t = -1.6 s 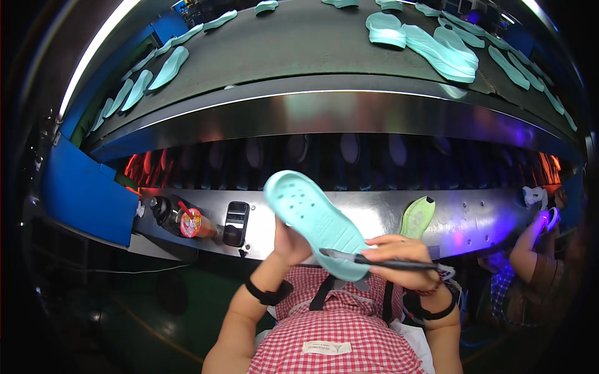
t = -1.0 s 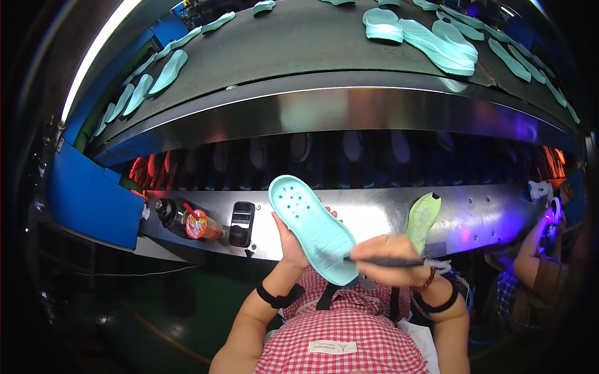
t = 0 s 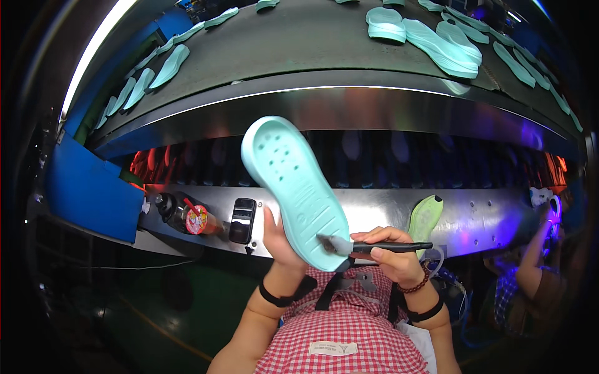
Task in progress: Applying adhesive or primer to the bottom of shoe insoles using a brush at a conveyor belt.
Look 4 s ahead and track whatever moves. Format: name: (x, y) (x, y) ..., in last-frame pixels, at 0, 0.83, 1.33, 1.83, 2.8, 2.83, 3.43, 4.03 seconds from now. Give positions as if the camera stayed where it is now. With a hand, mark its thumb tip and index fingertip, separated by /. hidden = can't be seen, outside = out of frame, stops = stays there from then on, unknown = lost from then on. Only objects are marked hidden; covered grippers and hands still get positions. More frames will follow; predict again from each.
black-handled glue brush: (373, 247) (365, 270) (374, 273) (390, 257) (363, 225) (363, 224) (365, 221) (391, 202)
light blue shoe sole: (298, 194) (326, 178) (366, 239) (354, 238) (352, 210) (352, 211) (353, 216) (341, 218)
left hand: (261, 210)/(309, 183) (279, 201)/(323, 185) (341, 233)/(356, 236) (332, 234)/(344, 237) (328, 217)/(340, 211) (328, 217)/(340, 212) (328, 219)/(341, 215) (319, 224)/(331, 217)
right hand: (369, 258)/(363, 247) (358, 280)/(349, 268) (377, 278)/(363, 273) (394, 265)/(377, 263) (349, 226)/(344, 229) (348, 227)/(343, 229) (349, 225)/(346, 227) (379, 200)/(376, 204)

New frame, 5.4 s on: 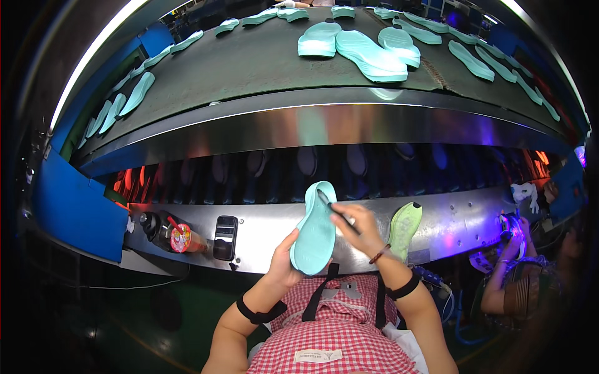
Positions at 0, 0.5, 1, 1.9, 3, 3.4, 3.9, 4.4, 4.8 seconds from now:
black-handled glue brush: (340, 213) (323, 259) (408, 230) (398, 231) (350, 216) (364, 253) (362, 274) stops
light blue shoe sole: (315, 229) (305, 216) (236, 149) (168, 76) stops
light blue shoe sole: (319, 39) (319, 39) (319, 39) (283, 41) (341, 238) (324, 240) (312, 233) (289, 227) (327, 206)
left hand: (297, 230)/(318, 225) (281, 223)/(301, 219) (198, 185)/(229, 159) (307, 75)/(296, 63) (300, 224)/(334, 213) (282, 224)/(325, 216) (264, 227)/(316, 209) (227, 237)/(280, 196) (291, 237)/(324, 215)
right hand: (337, 218)/(338, 206) (325, 265)/(315, 254) (431, 232)/(415, 224) (399, 235)/(399, 225) (342, 223)/(341, 214) (357, 262)/(351, 252) (355, 277)/(347, 269) (364, 275)/(358, 268) (359, 276)/(352, 265)

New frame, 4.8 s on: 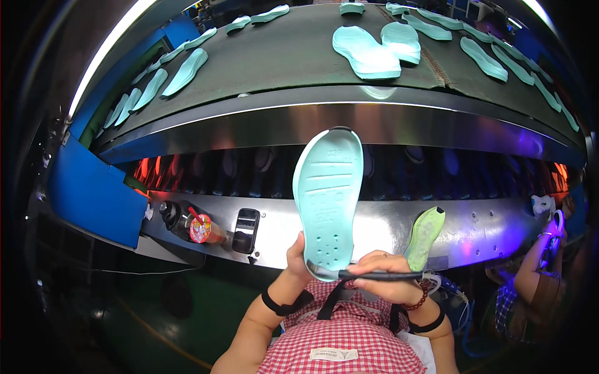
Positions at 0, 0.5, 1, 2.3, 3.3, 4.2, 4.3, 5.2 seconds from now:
black-handled glue brush: (365, 276) (380, 278) (397, 272) (380, 266) (374, 272) (387, 278) (386, 278) (401, 245)
light blue shoe sole: (328, 204) (369, 240) (349, 250) (324, 234) (336, 192) (374, 243) (376, 244) (364, 221)
left hand: (296, 233)/(333, 213) (335, 240)/(360, 235) (322, 245)/(342, 243) (273, 221)/(323, 198) (293, 223)/(336, 201) (350, 237)/(366, 235) (350, 238)/(367, 236) (333, 223)/(356, 221)
right hand: (361, 279)/(355, 267) (380, 289)/(370, 280) (392, 283)/(382, 275) (373, 279)/(369, 270) (365, 283)/(359, 271) (387, 287)/(372, 284) (387, 284)/(373, 281) (413, 243)/(398, 238)

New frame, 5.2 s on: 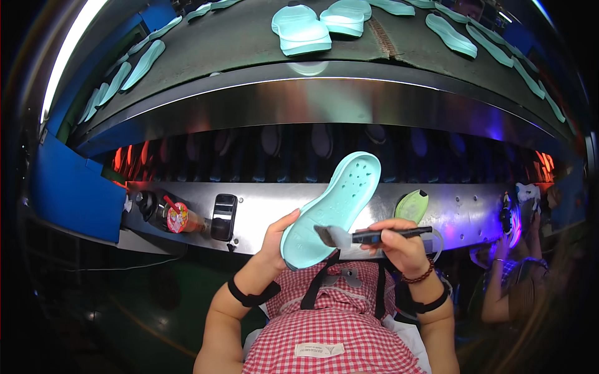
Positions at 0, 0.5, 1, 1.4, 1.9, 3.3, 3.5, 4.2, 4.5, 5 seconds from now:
black-handled glue brush: (373, 237) (355, 254) (363, 245) (362, 201) (344, 251) (390, 222) (372, 225) (358, 264) (356, 250) (362, 257)
light blue shoe sole: (331, 210) (335, 204) (331, 212) (329, 214) (319, 204) (166, 56) stops
light blue shoe sole: (300, 31) (300, 31) (300, 31) (300, 31) (300, 31) (299, 204) (337, 226) (316, 222) (328, 231) (294, 209)
left hand: (300, 211)/(326, 208) (299, 209)/(327, 205) (299, 215)/(328, 212) (306, 215)/(331, 212) (296, 209)/(314, 205) (272, 210)/(302, 198) (291, 209)/(333, 204) (280, 207)/(323, 201) (286, 209)/(332, 202) (244, 211)/(299, 182)
right hand: (386, 235)/(370, 228) (352, 254)/(348, 244) (359, 245)/(356, 235) (357, 205)/(358, 192) (343, 255)/(333, 242) (383, 228)/(382, 214) (365, 229)/(362, 219) (353, 272)/(347, 262) (343, 262)/(336, 249) (358, 263)/(352, 252)

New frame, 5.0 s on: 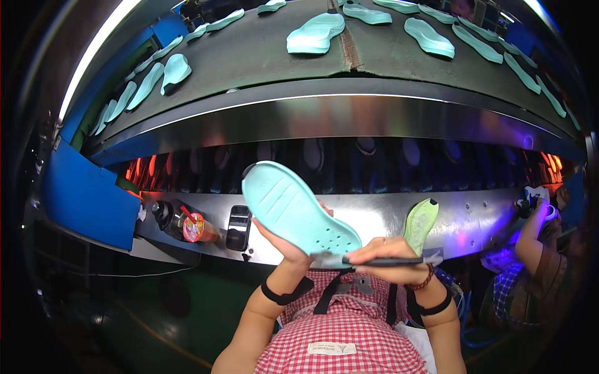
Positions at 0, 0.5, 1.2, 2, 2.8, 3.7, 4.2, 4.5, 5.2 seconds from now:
black-handled glue brush: (367, 262) (374, 247) (381, 270) (396, 284) (358, 263) (369, 246) (372, 255) (376, 279) (386, 265)
light blue shoe sole: (299, 214) (299, 197) (364, 239) (321, 243) (322, 226) (316, 193) (333, 179) (351, 188) (357, 237)
left hand: (252, 218)/(305, 190) (260, 222)/(308, 193) (334, 236)/(358, 236) (288, 227)/(310, 215) (276, 214)/(328, 195) (276, 217)/(323, 192) (291, 204)/(329, 189) (307, 196)/(345, 193) (339, 230)/(350, 235)
right hand: (363, 268)/(356, 257) (370, 257)/(364, 245) (379, 282)/(369, 275) (388, 290)/(384, 277) (351, 272)/(349, 263) (374, 246)/(368, 235) (364, 264)/(356, 252) (366, 288)/(357, 279) (392, 265)/(375, 265)

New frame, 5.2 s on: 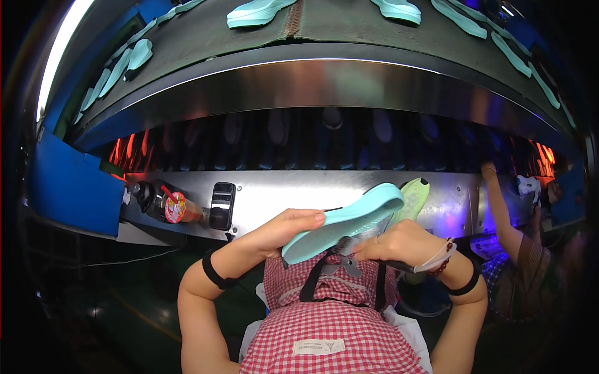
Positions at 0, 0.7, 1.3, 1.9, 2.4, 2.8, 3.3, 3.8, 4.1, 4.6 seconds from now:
black-handled glue brush: (374, 256) (354, 235) (373, 185) (392, 217) (380, 208) (404, 209) (385, 208) (348, 187) (351, 246) (370, 217)
light blue shoe sole: (343, 224) (343, 198) (331, 201) (260, 114) (178, 28) stops
light blue shoe sole: (259, 11) (259, 11) (259, 11) (259, 11) (247, 6) (235, 47) (319, 205) (339, 212) (309, 199) (327, 208)
left hand: (324, 216)/(336, 219) (306, 200)/(329, 199) (308, 204)/(327, 200) (207, 150)/(247, 129) (244, 22)/(224, 19) (216, 89)/(208, 72) (287, 201)/(327, 190) (301, 197)/(341, 188) (273, 187)/(310, 177) (283, 188)/(330, 179)
right hand: (381, 256)/(363, 256) (349, 240)/(343, 229) (364, 193)/(365, 179) (430, 210)/(399, 207) (398, 211)/(387, 202) (399, 212)/(401, 201) (384, 212)/(383, 201) (340, 191)/(339, 181) (345, 247)/(340, 239) (355, 234)/(351, 220)

